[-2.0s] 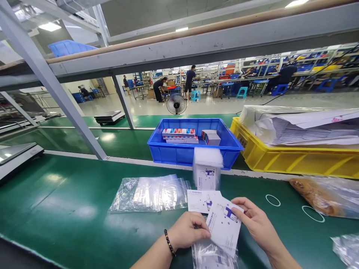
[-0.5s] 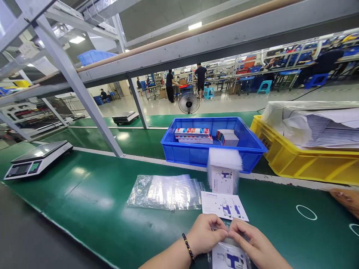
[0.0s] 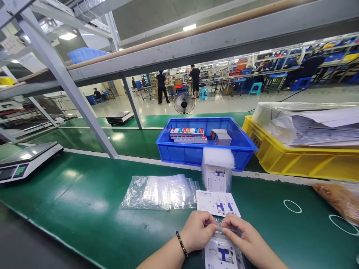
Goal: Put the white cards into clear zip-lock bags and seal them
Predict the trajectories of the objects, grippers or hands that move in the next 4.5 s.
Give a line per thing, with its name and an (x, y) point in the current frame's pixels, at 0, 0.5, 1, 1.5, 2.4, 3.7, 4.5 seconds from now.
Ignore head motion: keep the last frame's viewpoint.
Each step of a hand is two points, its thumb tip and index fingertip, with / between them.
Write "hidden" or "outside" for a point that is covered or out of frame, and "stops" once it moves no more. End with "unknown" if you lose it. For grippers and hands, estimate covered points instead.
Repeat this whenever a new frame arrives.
white printed card: (213, 203) (213, 203) (213, 203) (213, 203) (213, 203) (214, 204) (233, 219)
clear zip-lock bag: hidden hidden (182, 190) (217, 231) (217, 243) (219, 244) (225, 257)
left hand: (215, 227)/(218, 232) (189, 201)/(194, 196) (184, 192)/(187, 200) (213, 221)/(205, 229) (218, 227)/(212, 237) (201, 204)/(202, 210) (220, 236)/(217, 238)
right hand: (221, 226)/(227, 236) (223, 222)/(224, 226) (225, 217)/(227, 227) (221, 215)/(214, 205) (222, 219)/(227, 235) (225, 217)/(221, 206) (242, 207)/(238, 200)

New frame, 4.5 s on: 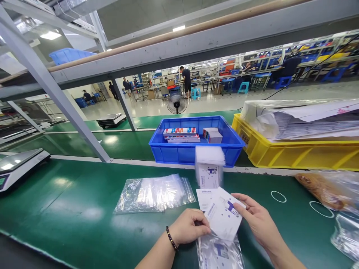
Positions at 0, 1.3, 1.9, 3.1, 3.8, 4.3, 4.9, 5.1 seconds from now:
white printed card: (224, 214) (215, 253) (216, 248) hidden hidden hidden hidden hidden
clear zip-lock bag: (219, 252) (217, 247) (216, 240) hidden hidden hidden hidden hidden
clear zip-lock bag: hidden hidden (182, 193) (193, 226) (200, 230) (211, 238) stops
left hand: (213, 232)/(210, 234) (217, 227)/(210, 229) (185, 201)/(181, 200) (209, 215)/(207, 227) (200, 207)/(201, 221) (201, 213)/(201, 224) (200, 209)/(203, 208) (201, 203)/(201, 214)
right hand: (232, 201)/(229, 196) (213, 225)/(222, 234) (217, 217)/(215, 220) (211, 218)/(212, 231) (211, 222)/(206, 221) (214, 227)/(229, 240) (220, 209)/(218, 205) (217, 212)/(213, 205)

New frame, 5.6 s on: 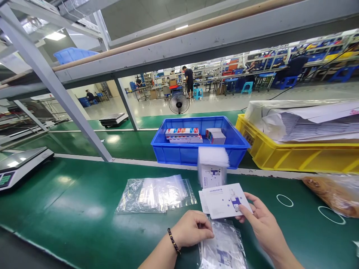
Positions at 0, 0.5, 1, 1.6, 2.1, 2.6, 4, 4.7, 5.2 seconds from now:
white printed card: (227, 202) (219, 257) (219, 254) (220, 256) (221, 253) hidden hidden hidden hidden
clear zip-lock bag: hidden hidden hidden hidden (182, 195) (199, 224) (207, 241) (215, 247) (219, 243)
left hand: (214, 235)/(213, 237) (221, 229)/(217, 232) (213, 224)/(211, 225) (215, 228)/(215, 230) (188, 204)/(185, 205) (214, 232)/(212, 238) (212, 225)/(208, 234) (209, 223)/(214, 221) (199, 217)/(200, 204)
right hand: (238, 201)/(238, 193) (222, 233)/(232, 247) (220, 228)/(219, 225) (217, 225)/(226, 237) (223, 214)/(220, 217) (214, 217)/(207, 206) (216, 220)/(223, 238) (218, 225)/(221, 238) (232, 209)/(228, 205)

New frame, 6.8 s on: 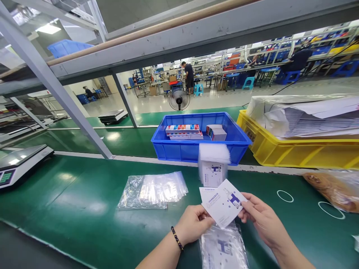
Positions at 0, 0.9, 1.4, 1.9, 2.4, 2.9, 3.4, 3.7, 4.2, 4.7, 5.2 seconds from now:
white printed card: (224, 203) (223, 256) (221, 251) (217, 241) (217, 241) hidden hidden hidden hidden hidden hidden
clear zip-lock bag: (222, 246) (225, 250) (222, 244) (216, 234) (216, 234) hidden hidden hidden hidden hidden hidden
clear zip-lock bag: hidden hidden hidden hidden (176, 186) (212, 220) (206, 226) (206, 227) (207, 224) (217, 239) (220, 239)
left hand: (215, 220)/(215, 224) (222, 224)/(214, 216) (215, 219)/(212, 220) (199, 203)/(198, 193) (187, 198)/(186, 191) (220, 221)/(222, 230) (214, 214)/(214, 225) (215, 215)/(212, 224) (210, 214)/(207, 222) (208, 224)/(205, 229) (203, 217)/(210, 206)
right hand: (239, 199)/(234, 195) (226, 228)/(220, 229) (220, 218)/(230, 230) (217, 222)/(216, 219) (219, 214)/(216, 216) (224, 212)/(215, 208) (223, 225)/(206, 203) (215, 217)/(213, 225) (216, 217)/(213, 207) (220, 230)/(233, 241) (231, 206)/(226, 203)

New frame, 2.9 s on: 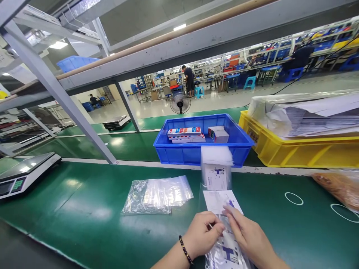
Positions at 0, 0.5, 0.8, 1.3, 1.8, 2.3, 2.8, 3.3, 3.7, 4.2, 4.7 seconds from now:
white printed card: (222, 201) (222, 201) (222, 201) (222, 201) (222, 201) (222, 201) (219, 200) (233, 215) (228, 268) (226, 262) (225, 253)
clear zip-lock bag: (218, 224) (211, 231) (211, 232) (212, 229) (223, 244) (226, 245) (226, 245) (229, 259) (229, 259) (229, 254) (226, 246)
left hand: (225, 225)/(228, 235) (219, 218)/(219, 230) (219, 220)/(217, 228) (215, 218)/(212, 227) (213, 228)/(210, 233) (208, 221)/(215, 210) (210, 205)/(211, 216) (221, 233)/(222, 236) (227, 231)/(224, 228) (220, 222)/(215, 224) (220, 225)/(220, 225)
right hand: (229, 216)/(220, 212) (228, 229)/(211, 207) (220, 222)/(218, 230) (221, 222)/(217, 211) (226, 235)/(240, 247) (237, 209)/(232, 206) (230, 206)/(229, 195) (243, 203)/(239, 199) (227, 240)/(234, 255) (224, 225)/(232, 233) (221, 224)/(228, 237)

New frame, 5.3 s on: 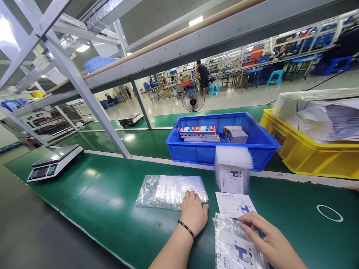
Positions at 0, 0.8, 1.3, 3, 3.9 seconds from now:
clear zip-lock bag: (192, 189) (226, 221) (216, 229) (237, 236) (234, 237)
left hand: (205, 204)/(200, 197) (218, 212)/(219, 208) (230, 215)/(230, 228) (224, 222)/(224, 226) (220, 205)/(218, 208)
right hand: (238, 223)/(237, 226) (234, 223)/(226, 208) (234, 232)/(224, 218) (251, 225)/(247, 230) (244, 218)/(238, 212)

